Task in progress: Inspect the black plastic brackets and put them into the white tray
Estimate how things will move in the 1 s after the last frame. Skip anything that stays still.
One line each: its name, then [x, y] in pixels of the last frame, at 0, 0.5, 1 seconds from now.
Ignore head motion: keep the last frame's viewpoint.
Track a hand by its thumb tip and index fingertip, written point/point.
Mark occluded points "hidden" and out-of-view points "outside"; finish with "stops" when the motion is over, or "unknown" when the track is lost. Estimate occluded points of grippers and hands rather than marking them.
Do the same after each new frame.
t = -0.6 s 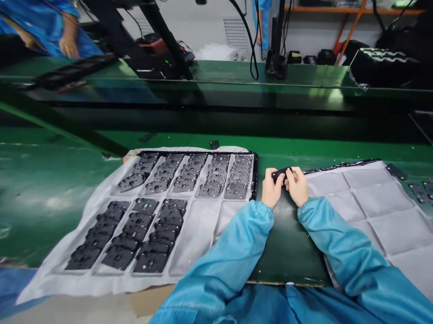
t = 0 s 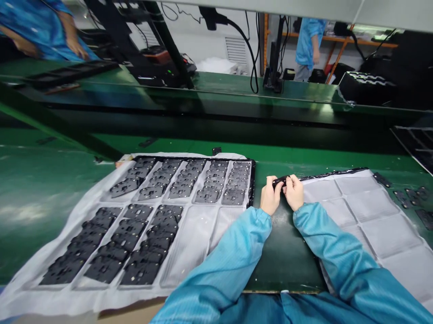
right hand: [288, 177]/[287, 184] [286, 178]/[283, 174] [285, 177]/[283, 175]

